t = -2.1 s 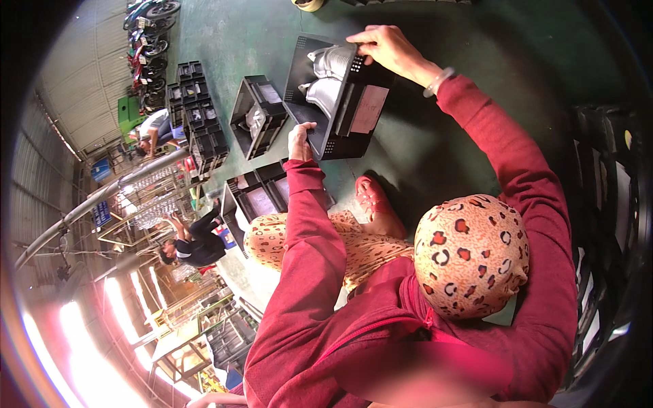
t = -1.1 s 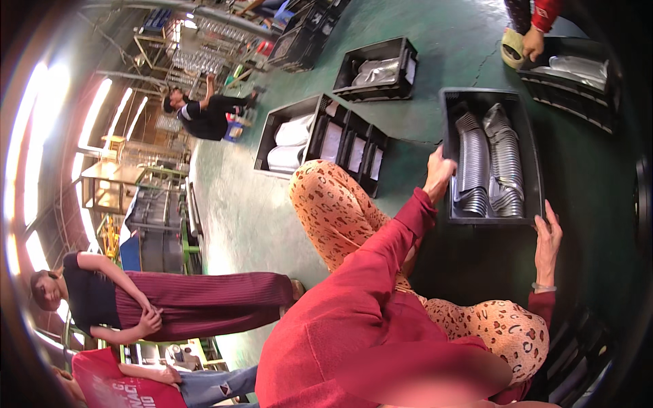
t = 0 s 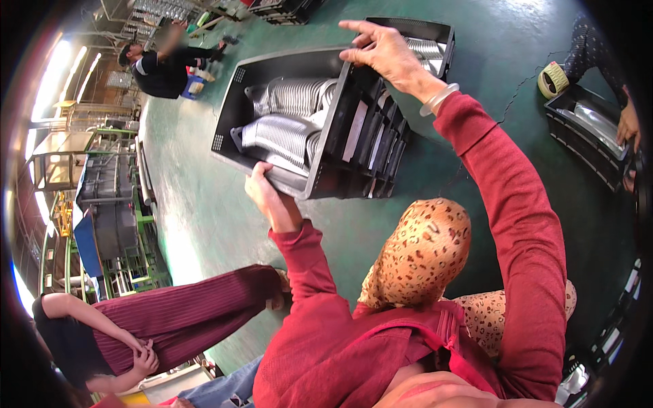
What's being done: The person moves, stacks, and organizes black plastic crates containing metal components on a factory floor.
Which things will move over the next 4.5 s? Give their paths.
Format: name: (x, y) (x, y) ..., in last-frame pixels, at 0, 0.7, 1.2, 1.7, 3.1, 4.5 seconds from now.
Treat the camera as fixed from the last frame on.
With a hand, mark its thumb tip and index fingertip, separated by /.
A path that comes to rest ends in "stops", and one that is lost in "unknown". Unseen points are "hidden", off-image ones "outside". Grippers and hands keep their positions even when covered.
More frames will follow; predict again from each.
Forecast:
black crate of metal parts: (291, 120) (313, 118) (329, 116) stops
black crate of metal parts: hidden hidden (533, 388) (561, 396) (506, 206) (522, 218)
black crate of metal parts: (590, 133) (590, 133) (590, 133) (590, 133) (590, 133) (607, 177)
left hand: (263, 162)/(265, 168) (588, 279)/(617, 262) (558, 375)/(540, 371) (561, 396)/(554, 398) (482, 283)/(488, 272) (562, 127)/(571, 133)

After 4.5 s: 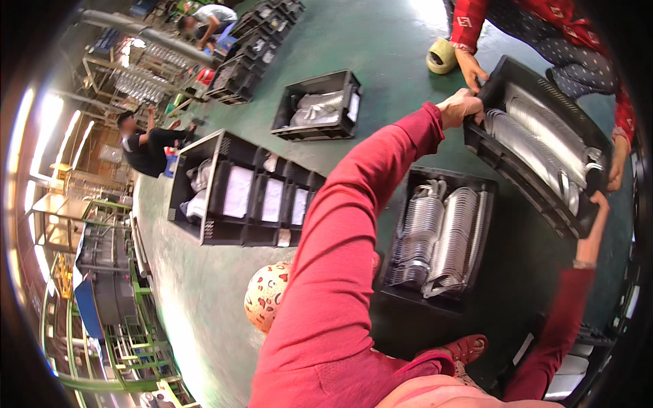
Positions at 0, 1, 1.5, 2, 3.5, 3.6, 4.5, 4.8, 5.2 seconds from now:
black crate of metal parts: (437, 240) (437, 240) (437, 240) (437, 240) (519, 201) (519, 200) (504, 194) (486, 226) (484, 234)
black crate of metal parts: (539, 143) (170, 182) (172, 188) hidden (166, 183) stops
left hand: (462, 122)/(472, 122) (123, 204)/(130, 199) (131, 201)/(135, 197) (167, 100)/(213, 14) (481, 234)/(484, 206) (478, 235)/(485, 209) (461, 203)/(477, 182) (474, 292)/(484, 284) (447, 189)/(425, 159)
right hand: (597, 193)/(593, 191) (163, 180)/(174, 183) (177, 207)/(193, 215) (590, 184)/(613, 172) (529, 215)/(531, 209) (530, 214)/(532, 208) (536, 190)/(537, 187) (526, 283)/(531, 276) (494, 297)/(487, 293)

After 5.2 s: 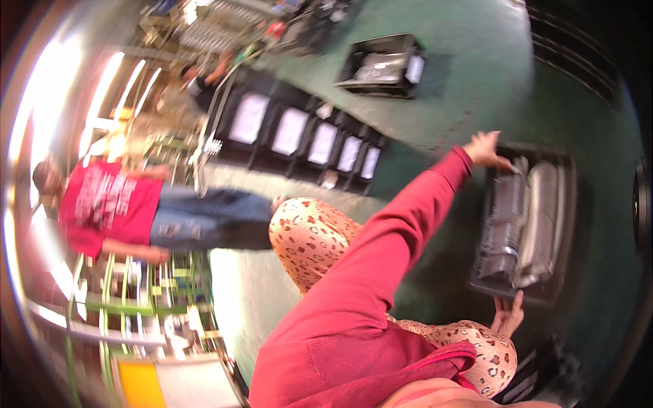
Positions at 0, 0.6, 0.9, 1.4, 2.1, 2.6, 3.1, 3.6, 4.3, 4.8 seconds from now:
black crate of metal parts: (525, 222) (521, 192) (280, 46) (189, 129) (196, 113) stops
black crate of metal parts: (533, 405) (533, 405) (533, 405) (533, 405) (533, 405) (533, 405) (539, 392) (544, 407) (475, 234) (472, 241)
left hand: (499, 165)/(484, 129) (474, 182)/(457, 148) (263, 53)/(238, 54) (179, 131)/(182, 127) (171, 123)/(171, 119) (415, 249)/(425, 244) (489, 395)/(500, 385) outside/(490, 406) (446, 319)/(452, 312) (422, 253)/(427, 238)
right hand: (517, 295)/(513, 288) (535, 279)/(546, 268) (456, 38)/(437, 23) (181, 81)/(182, 80) (212, 66)/(227, 63) unknown

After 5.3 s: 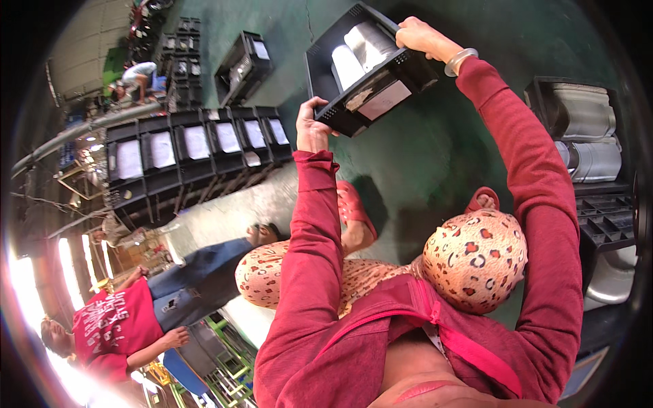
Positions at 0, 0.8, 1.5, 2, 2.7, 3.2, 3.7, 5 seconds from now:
black crate of metal parts: (367, 71) (395, 81) (405, 61) (466, 91) (451, 86) (311, 12) (216, 93) (225, 91)
left hand: (323, 98)/(327, 101) (378, 123)/(356, 115) (249, 71)/(240, 79) (267, 50)/(250, 53) (323, 48)/(307, 45) (263, 21)/(264, 23) (187, 122)/(186, 125) outside
right hand: (400, 42)/(400, 37) (463, 96)/(445, 67) (473, 59)/(448, 35) (521, 93)/(527, 99) (488, 108)/(497, 116) (350, 6)/(361, 11) (217, 80)/(230, 66) (476, 57)/(484, 60)

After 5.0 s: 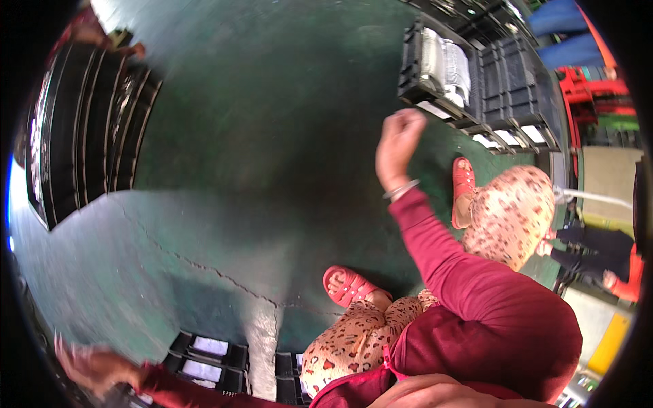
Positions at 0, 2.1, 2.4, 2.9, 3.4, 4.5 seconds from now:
black crate of metal parts: (439, 69) (303, 168) (303, 163) (137, 395) outside (181, 402)
left hand: (78, 305)/(66, 285) (245, 165)/(218, 174) (235, 185)/(226, 184) outside outside unknown
right hand: (390, 126)/(397, 122) (396, 167)/(394, 159) (376, 168)/(375, 165) (140, 383)/(121, 366) (185, 401)/(172, 382) (524, 84)/(540, 70)

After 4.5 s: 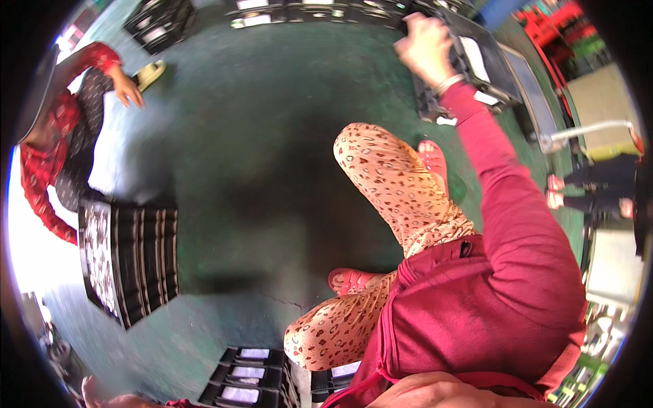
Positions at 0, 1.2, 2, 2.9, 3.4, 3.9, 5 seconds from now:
black crate of metal parts with white liner: (477, 59) outside (286, 175) (294, 135) (298, 134) (290, 177) outside
left hand: (97, 401)/(78, 368) outside (236, 194)/(229, 179) (287, 138)/(257, 134) (295, 137)/(261, 133) (260, 172)/(224, 177) outside
right hand: (402, 41)/(408, 20) outside/(437, 16) (338, 183)/(320, 186) (365, 197)/(351, 206) (349, 165)/(347, 165) (326, 148)/(319, 134) outside

